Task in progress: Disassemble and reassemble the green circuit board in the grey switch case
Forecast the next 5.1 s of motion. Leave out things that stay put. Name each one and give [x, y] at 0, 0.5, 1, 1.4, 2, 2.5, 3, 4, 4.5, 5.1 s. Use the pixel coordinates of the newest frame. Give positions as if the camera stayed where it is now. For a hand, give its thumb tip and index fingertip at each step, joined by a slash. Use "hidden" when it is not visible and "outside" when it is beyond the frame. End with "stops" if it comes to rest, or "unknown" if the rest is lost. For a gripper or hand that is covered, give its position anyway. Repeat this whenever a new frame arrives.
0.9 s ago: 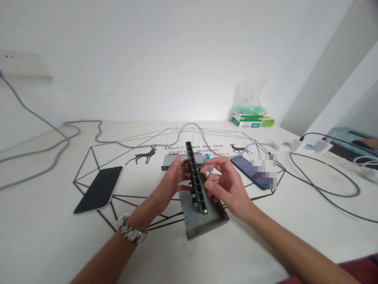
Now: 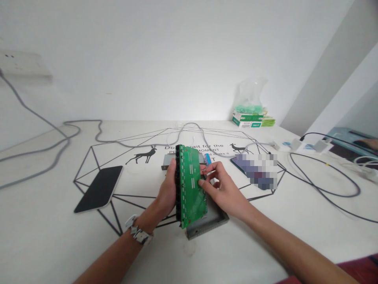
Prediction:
green circuit board: [191, 186] [203, 181] [193, 187] [195, 187] [188, 187] [202, 177] [197, 180] [194, 171] [210, 171] [202, 188]
left hand: [178, 156]/[203, 165] [186, 158]/[198, 162] [192, 163]/[202, 166] [198, 170]/[199, 164] [187, 164]/[207, 166] [190, 162]/[197, 165] [178, 154]/[198, 163] [186, 162]/[189, 152] [203, 197]/[203, 163] [201, 193]/[190, 151]
right hand: [200, 181]/[206, 174] [202, 178]/[214, 180] [207, 182]/[199, 179] [197, 190]/[195, 182] [198, 183]/[199, 176] [211, 173]/[217, 168] [207, 187]/[206, 177] [206, 175]/[206, 170] [210, 172]/[209, 162] [203, 179]/[203, 168]

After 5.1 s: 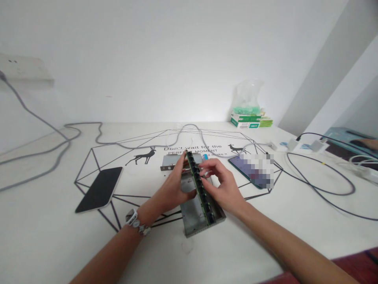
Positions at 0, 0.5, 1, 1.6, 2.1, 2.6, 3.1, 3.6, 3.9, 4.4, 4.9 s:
green circuit board: [199, 188] [195, 175] [191, 172] [192, 165] [191, 180] [209, 182] [211, 185] [202, 180] [202, 180] [184, 185] [195, 181]
left hand: [199, 193]/[188, 152] [185, 180]/[177, 143] [183, 177]/[180, 154] [173, 165]/[178, 148] [172, 166]/[181, 151] [174, 173]/[201, 160] [174, 167]/[196, 160] [183, 159]/[191, 169] [182, 158]/[196, 165] [175, 155]/[198, 169] [190, 163]/[195, 162]
right hand: [200, 179]/[200, 168] [205, 173]/[208, 173] [203, 172]/[204, 173] [204, 172]/[205, 168] [201, 178]/[209, 174] [201, 186]/[206, 171] [204, 192]/[201, 170] [206, 171]/[220, 168] [206, 175]/[217, 170] [202, 183]/[207, 177] [198, 187]/[202, 184]

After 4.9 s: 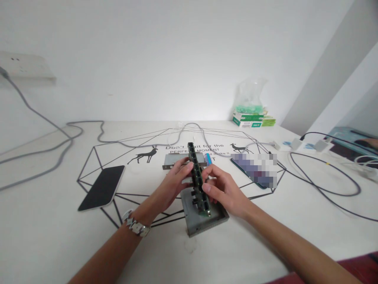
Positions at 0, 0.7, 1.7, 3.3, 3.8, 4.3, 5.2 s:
green circuit board: [198, 181] [193, 181] [191, 184] [204, 183] [196, 188] [200, 185] [195, 172]
left hand: [192, 162]/[197, 161] [182, 158]/[202, 160] [194, 166]/[200, 168] [208, 205]/[205, 160] [202, 190]/[187, 150] [200, 185]/[181, 146] [185, 174]/[172, 143]
right hand: [201, 186]/[205, 183] [199, 179]/[201, 179] [211, 174]/[196, 176] [207, 173]/[203, 165] [203, 185]/[191, 170] [210, 166]/[206, 179] [206, 172]/[217, 182]

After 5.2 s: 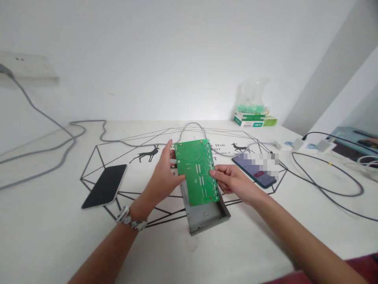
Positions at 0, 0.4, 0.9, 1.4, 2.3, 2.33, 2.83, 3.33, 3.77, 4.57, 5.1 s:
green circuit board: [197, 171] [196, 165] [196, 176] [204, 182] [207, 179] [207, 179] [184, 186] [186, 186] [198, 180] [194, 185] [190, 186]
left hand: [187, 173]/[174, 142] [182, 172]/[187, 157] [176, 167]/[185, 152] [179, 173]/[200, 156] [189, 160]/[198, 167] [189, 159]/[198, 166] [175, 151]/[197, 164] [173, 151]/[200, 162] [179, 152]/[196, 155] [197, 168]/[202, 161] [195, 164]/[209, 165]
right hand: [208, 171]/[219, 181] [209, 170]/[215, 179] [214, 167]/[208, 163] [202, 182]/[206, 169] [211, 170]/[222, 160] [211, 171]/[221, 160] [208, 186]/[210, 170] [203, 180]/[204, 175] [203, 177]/[209, 178] [202, 181]/[195, 177] [197, 184]/[199, 187]

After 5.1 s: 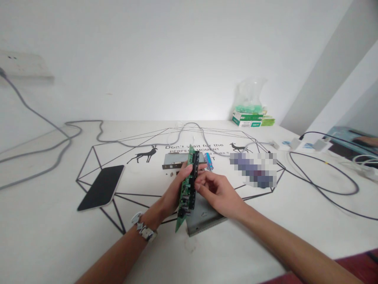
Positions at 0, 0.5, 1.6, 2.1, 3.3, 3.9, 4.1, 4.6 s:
green circuit board: [188, 187] [189, 184] [207, 184] [198, 185] [196, 172] [198, 173] [196, 177] [197, 179]
left hand: [193, 164]/[207, 165] [189, 159]/[208, 164] [204, 196]/[194, 154] [201, 185]/[183, 143] [188, 177]/[185, 152] [184, 168]/[181, 146] [181, 171]/[181, 147] [186, 174]/[183, 146]
right hand: [196, 185]/[197, 188] [199, 181]/[203, 176] [207, 177]/[206, 166] [211, 180]/[204, 170] [208, 169]/[215, 181] [215, 178]/[205, 164] [216, 176]/[207, 164] [206, 179]/[207, 173]

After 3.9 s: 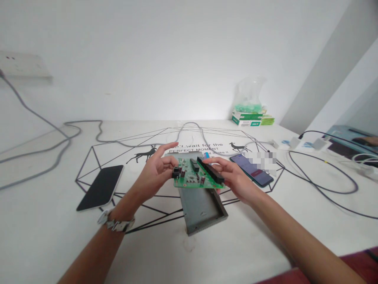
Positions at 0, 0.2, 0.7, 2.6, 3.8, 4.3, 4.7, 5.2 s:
green circuit board: [197, 173] [195, 176] [195, 179] hidden [195, 190] [195, 198] stops
right hand: [213, 178]/[204, 164] [214, 176]/[206, 164] [205, 178]/[206, 172] [201, 190]/[204, 178] [206, 183]/[202, 169] [204, 189]/[199, 171] [205, 189]/[200, 184] [196, 194]/[202, 197]

